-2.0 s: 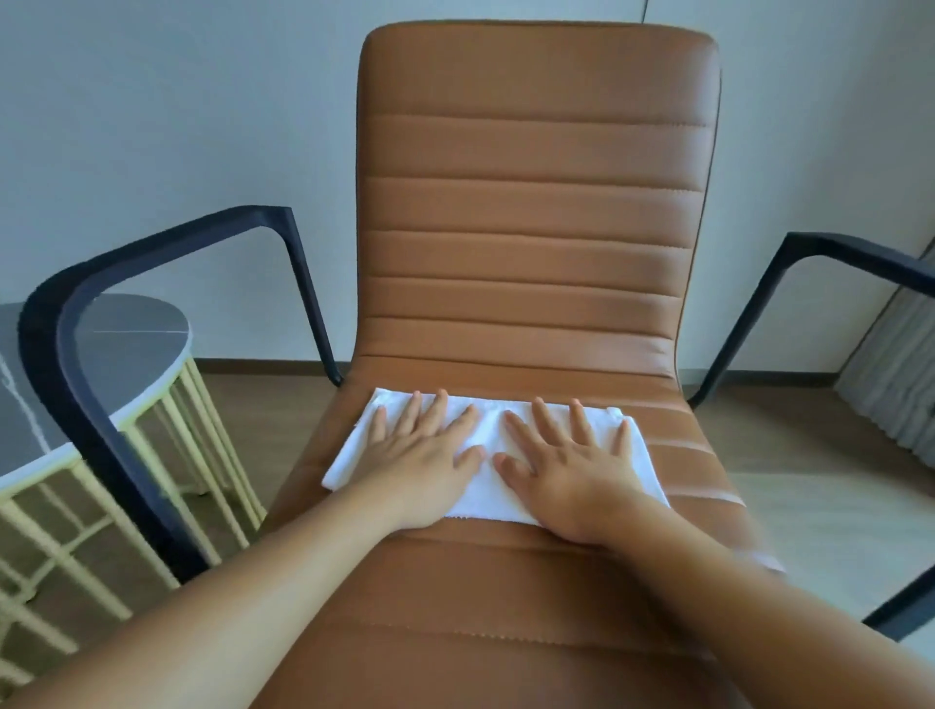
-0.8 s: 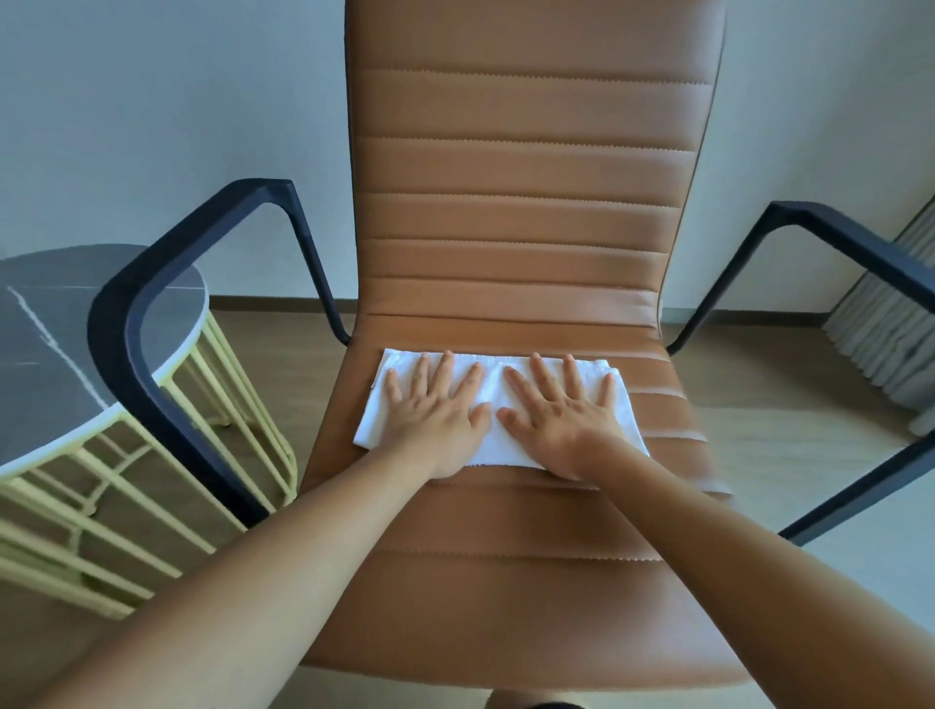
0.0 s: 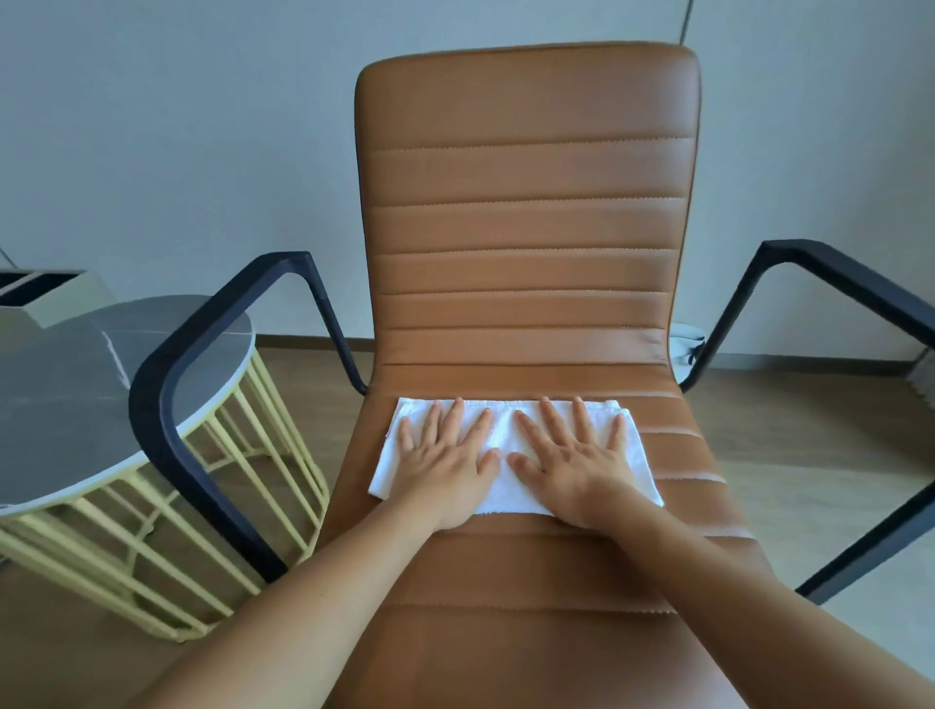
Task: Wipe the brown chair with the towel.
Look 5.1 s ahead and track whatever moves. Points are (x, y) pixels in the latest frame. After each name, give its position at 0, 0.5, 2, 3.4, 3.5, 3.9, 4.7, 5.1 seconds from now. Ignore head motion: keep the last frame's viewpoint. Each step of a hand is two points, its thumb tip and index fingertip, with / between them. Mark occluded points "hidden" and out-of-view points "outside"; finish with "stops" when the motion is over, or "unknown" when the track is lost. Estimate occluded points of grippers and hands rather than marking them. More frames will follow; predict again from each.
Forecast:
white towel: (507, 455) (508, 456) (495, 446) (507, 409) (509, 410) (505, 410) (501, 405) (506, 397)
left hand: (490, 446)/(486, 405) (490, 446)/(487, 405) (371, 472)/(416, 459) (416, 407)/(429, 400) (420, 412)/(431, 404) (429, 417)/(433, 403) (426, 397)/(425, 394) (427, 375)/(428, 365)
right hand: (517, 451)/(521, 404) (519, 453)/(523, 408) (574, 485)/(563, 461) (602, 394)/(597, 395) (601, 395)/(597, 399) (596, 394)/(594, 397) (608, 399)/(599, 403) (595, 370)/(592, 376)

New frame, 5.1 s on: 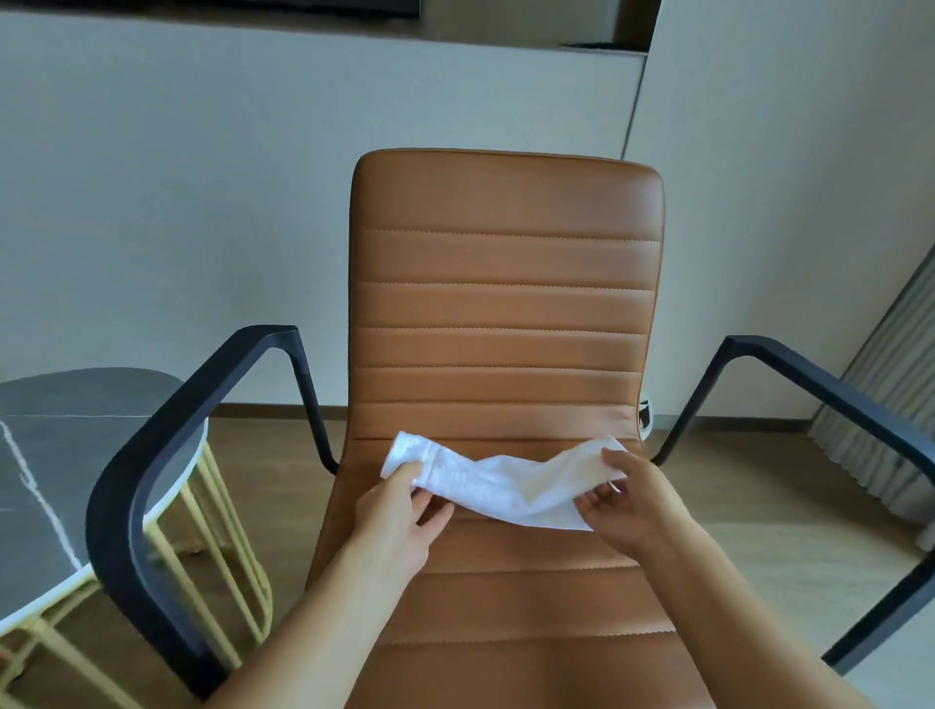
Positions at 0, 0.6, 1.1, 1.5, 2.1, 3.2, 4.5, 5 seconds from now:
white towel: (510, 485) (501, 430) (506, 410) (511, 329) (490, 225) (534, 425) (409, 264) (447, 415)
left hand: (428, 465)/(426, 454) (437, 397)/(433, 399) (431, 386)/(432, 379) (431, 300)/(434, 295) (402, 203)/(400, 187) (462, 407)/(464, 399) (322, 278)/(323, 257) (385, 398)/(396, 395)
right hand: (595, 453)/(590, 458) (586, 396)/(581, 404) (575, 382)/(565, 387) (600, 286)/(584, 294) (586, 187)/(565, 192) (613, 404)/(598, 405) (491, 216)/(462, 222) (514, 387)/(492, 391)

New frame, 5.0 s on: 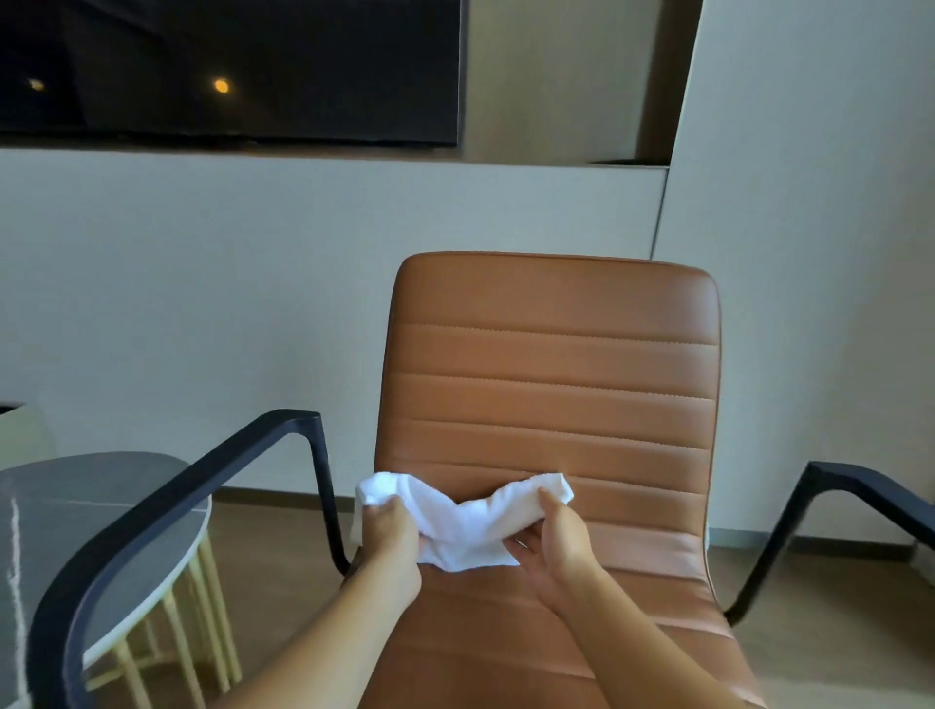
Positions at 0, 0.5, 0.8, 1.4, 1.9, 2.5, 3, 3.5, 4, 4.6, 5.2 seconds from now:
white towel: (462, 525) (610, 546) (633, 501) (580, 296) (476, 278) (566, 341) (546, 516) (556, 554) (539, 552) (541, 555) (539, 560)
left hand: (396, 500)/(407, 498) (537, 520)/(549, 512) (552, 464)/(563, 454) (478, 254)/(494, 251) (370, 239)/(391, 242) (472, 310)/(486, 300) (528, 480)/(537, 478) (534, 534)/(535, 526) (530, 563)/(529, 567) (536, 572)/(541, 564) (533, 571)/(535, 551)
right hand: (539, 496)/(515, 498) (672, 540)/(680, 549) (739, 489)/(714, 480) (695, 256)/(671, 265) (587, 233)/(559, 244) (676, 303)/(647, 303) (596, 482)/(581, 484) (608, 540)/(590, 543) (561, 541)/(570, 557) (595, 589)/(581, 571) (580, 593)/(558, 571)

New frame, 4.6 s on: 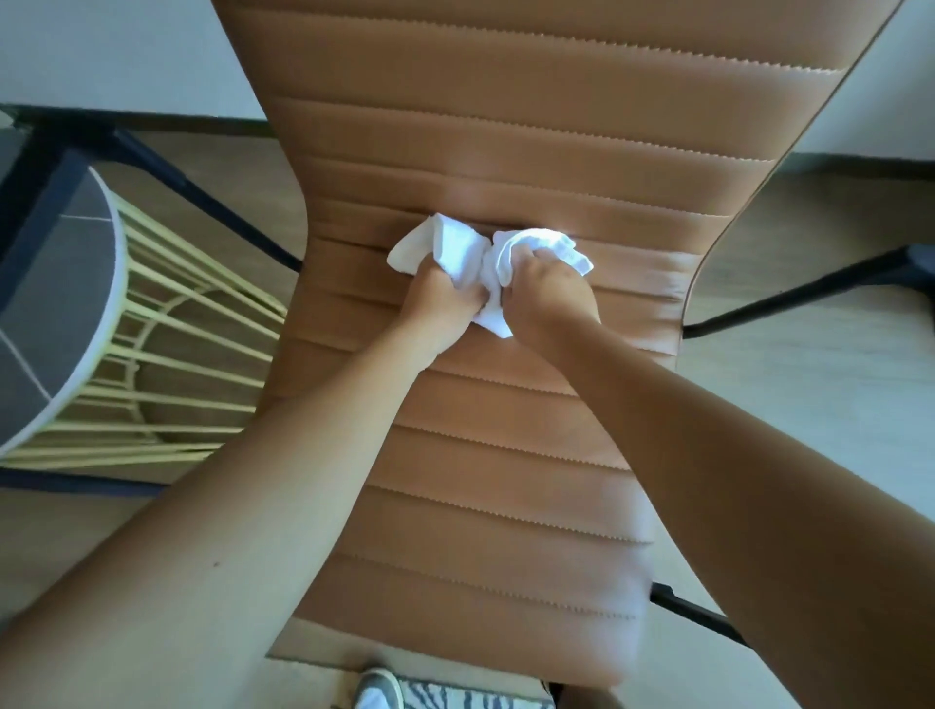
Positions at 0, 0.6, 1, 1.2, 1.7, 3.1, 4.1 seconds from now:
white towel: (488, 268) (487, 270) (511, 328) (526, 394) (695, 481) hidden hidden
brown leather office chair: (489, 278) (489, 278) (489, 278) (489, 278) (489, 278) (523, 237) (655, 286)
left hand: (474, 293)/(480, 287) (475, 285)/(474, 273) (481, 339)/(489, 321) (467, 390)/(483, 350) (388, 444)/(380, 327) unknown
right hand: (542, 299)/(537, 273) (527, 299)/(514, 270) (557, 305)/(549, 330) (595, 364)/(587, 374) unknown

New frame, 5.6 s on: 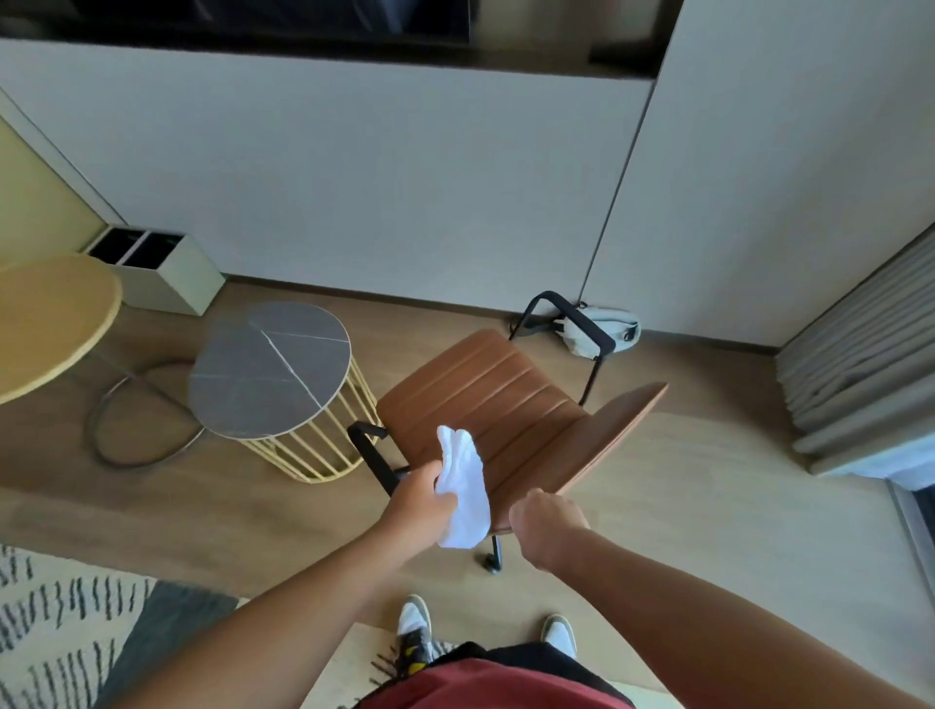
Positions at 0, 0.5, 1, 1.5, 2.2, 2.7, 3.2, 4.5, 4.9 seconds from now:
white towel: (463, 488) (408, 502) (365, 525) (313, 510) (317, 522) (322, 607) (370, 585) (434, 506) (463, 514)
brown leather office chair: (523, 439) (498, 442) (481, 445) (450, 442) (447, 439) (447, 439) (447, 439) (450, 453) (452, 455)
left hand: (444, 492)/(455, 489) (394, 505)/(406, 503) (347, 529)/(365, 523) (297, 509)/(319, 503) (310, 532)/(315, 536) (298, 662)/(321, 635) (344, 577)/(373, 574) (451, 487)/(480, 493) (444, 486)/(473, 492)
right hand: (542, 528)/(529, 520) (475, 542)/(476, 525) (458, 554)/(449, 494) (368, 505)/(385, 457) (317, 513)/(315, 517) (340, 609)/(331, 603) (382, 573)/(367, 561) (445, 525)/(463, 493) (480, 556)/(498, 520)

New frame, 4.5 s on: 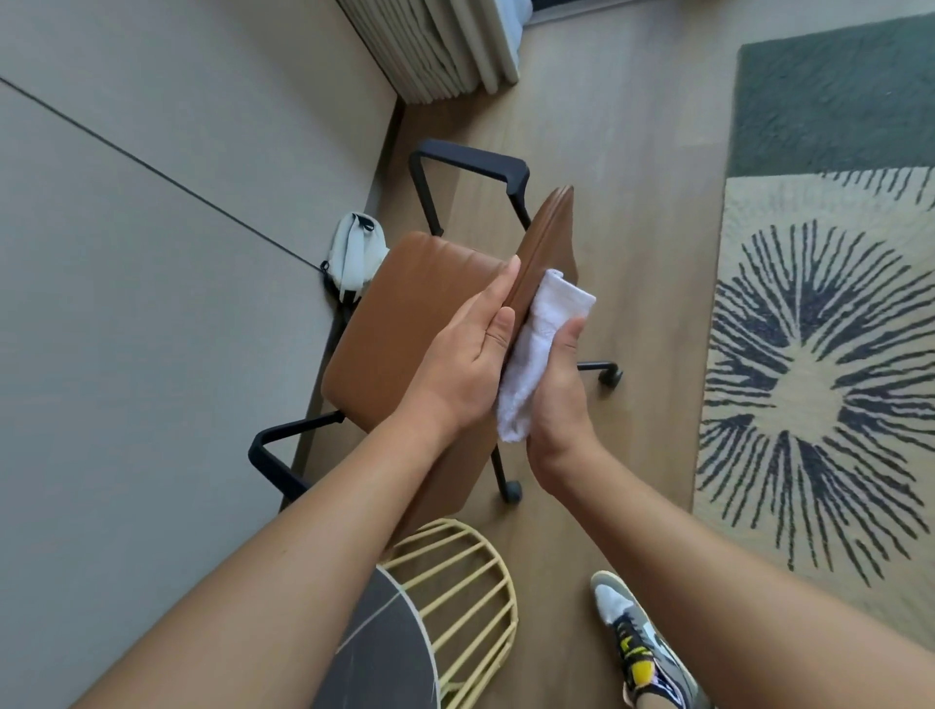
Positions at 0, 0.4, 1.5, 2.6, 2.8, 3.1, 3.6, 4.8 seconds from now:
white towel: (536, 348) (550, 316) (537, 344) (415, 503) (399, 517) (437, 469) (521, 302) (498, 418)
left hand: (505, 305)/(515, 261) (502, 317)/(513, 270) (501, 331)/(512, 283) (496, 334)/(507, 289) (495, 333)/(507, 286) (492, 332)/(508, 290) (492, 325)/(507, 284) (512, 359)/(508, 295)
right hand: (565, 306)/(518, 317) (611, 274)/(558, 269) (569, 313)/(564, 321) (463, 470)/(445, 477) (428, 474)/(448, 462) (485, 426)/(497, 406) (562, 278)/(583, 256) (527, 389)/(495, 400)

